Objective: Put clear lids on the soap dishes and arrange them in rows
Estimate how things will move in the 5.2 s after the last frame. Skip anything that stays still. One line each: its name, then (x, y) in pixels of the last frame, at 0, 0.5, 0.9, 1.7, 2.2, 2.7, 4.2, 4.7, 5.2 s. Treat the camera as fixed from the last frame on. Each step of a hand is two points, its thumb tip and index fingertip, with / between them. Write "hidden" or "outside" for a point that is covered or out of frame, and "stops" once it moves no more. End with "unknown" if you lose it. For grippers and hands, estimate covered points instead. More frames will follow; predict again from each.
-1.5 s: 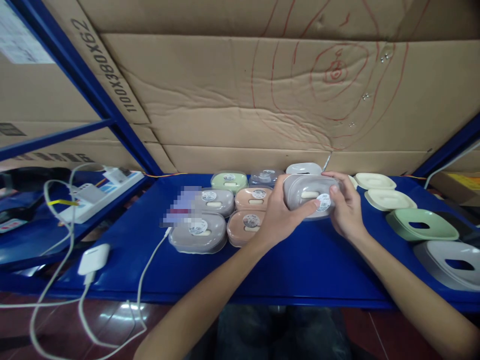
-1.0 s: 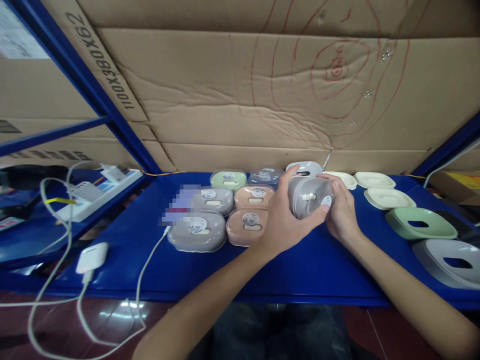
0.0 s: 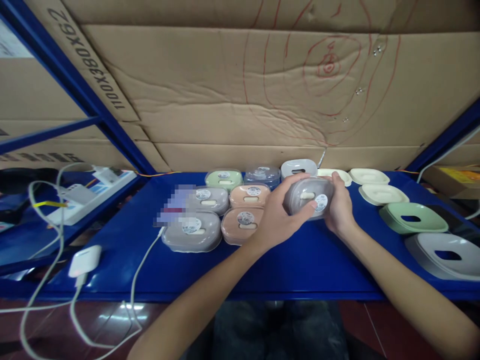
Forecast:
gray soap dish with clear lid: (310, 197) (306, 194) (295, 213) (302, 211) (296, 214) stops
gray slotted soap dish: (299, 168) (299, 168) (299, 168) (299, 168) (299, 168) (308, 169) (335, 174) (323, 179) (325, 179)
left hand: (316, 202)/(312, 176) (282, 171)/(278, 162) (285, 183)/(289, 181) (310, 221)/(298, 196) (310, 221)/(298, 196) (312, 183)/(311, 167) (312, 173)/(305, 165) (306, 188)/(300, 161) (309, 181)/(302, 178)
right hand: (336, 170)/(314, 178) (315, 178)/(311, 182) (298, 199)/(303, 208) (316, 185)/(314, 184) (322, 190)/(329, 181) (325, 199)/(329, 179) (327, 197)/(330, 158) (322, 178)/(317, 172) (322, 179)/(320, 172)

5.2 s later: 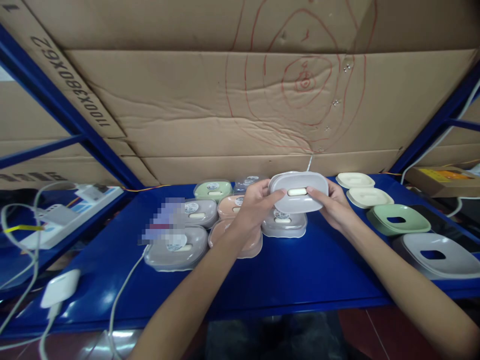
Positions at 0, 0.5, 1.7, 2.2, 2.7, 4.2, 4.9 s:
gray soap dish with clear lid: (285, 224) (285, 224) (285, 224) (285, 224) (285, 224) (285, 224) (295, 227)
gray slotted soap dish: (298, 191) (244, 169) (273, 196) (277, 198) (272, 200) (293, 199) (279, 201)
clear lid with sticker: (245, 185) hidden (271, 178) (270, 193) (266, 195) (292, 194) (279, 197)
left hand: (292, 190)/(286, 188) (231, 165)/(235, 158) (256, 176)/(273, 178) (258, 179)/(274, 181) (269, 182)/(272, 184) (296, 239)/(298, 223) (303, 245)/(294, 211)
right hand: (305, 188)/(304, 180) (287, 176)/(287, 176) (295, 198)/(293, 169) (284, 210)/(279, 181) (283, 214)/(277, 186) (302, 183)/(304, 192) (292, 190)/(292, 194)

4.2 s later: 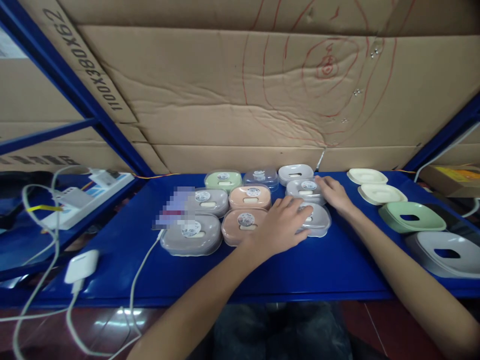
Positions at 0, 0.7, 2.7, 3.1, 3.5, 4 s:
gray slotted soap dish: (304, 192) (291, 193) stops
clear lid with sticker: (305, 187) (292, 189) stops
gray slotted soap dish: (295, 173) (295, 173) (323, 181) (323, 177) (335, 165) (266, 169)
left hand: (308, 231)/(310, 216) (314, 238)/(306, 203) (309, 238)/(304, 203) (309, 237)/(305, 203) (319, 235)/(306, 197) (253, 164)/(254, 159)
right hand: (314, 176)/(314, 186) (303, 183)/(302, 188) (328, 180)/(333, 179) (326, 176)/(331, 178) (337, 157)/(339, 158) (280, 154)/(282, 162)

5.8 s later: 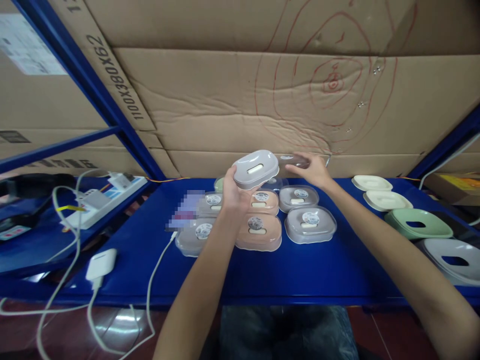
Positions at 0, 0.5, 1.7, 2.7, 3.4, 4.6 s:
gray slotted soap dish: (255, 169) (296, 191) (299, 190) (302, 196) (305, 199) (260, 263)
clear lid with sticker: (289, 164) (303, 176) (302, 186) (302, 190) (305, 193) (259, 258)
left hand: (238, 164)/(243, 156) (272, 170)/(287, 172) (298, 181)/(291, 178) (298, 183)/(289, 173) (301, 185)/(286, 172) (235, 257)/(234, 250)
right hand: (284, 167)/(290, 154) (312, 193)/(311, 163) (314, 180)/(306, 169) (313, 186)/(309, 178) (313, 185)/(309, 179) (275, 292)/(260, 258)

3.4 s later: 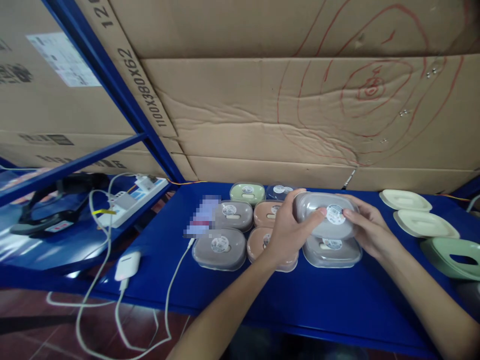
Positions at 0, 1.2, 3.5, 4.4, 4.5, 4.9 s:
gray slotted soap dish: (326, 217) (276, 289) (272, 282) stops
clear lid with sticker: (328, 213) (275, 283) (272, 277) stops
cream soap dish insert: (425, 224) (425, 224) hidden outside outside outside
green slotted soap dish: (456, 258) (456, 258) (456, 258) (478, 260) (468, 256) (461, 221)
left hand: (327, 210)/(309, 191) (251, 280)/(250, 269) (278, 309)/(283, 287) (457, 278)/(459, 254) (453, 271)/(447, 254) (479, 242)/(460, 226)
right hand: (340, 209)/(334, 198) (294, 330)/(278, 289) unknown

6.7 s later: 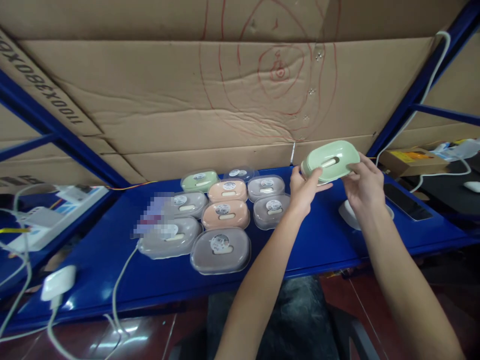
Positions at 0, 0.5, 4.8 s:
green slotted soap dish: (331, 161) (325, 165) (296, 165)
clear lid with sticker: (240, 174) (240, 174) (322, 180)
left hand: (322, 166)/(310, 160) (317, 167)/(309, 164) (294, 168)/(281, 152)
right hand: (345, 165)/(354, 155) (330, 168)/(335, 158) (326, 176)/(332, 175)

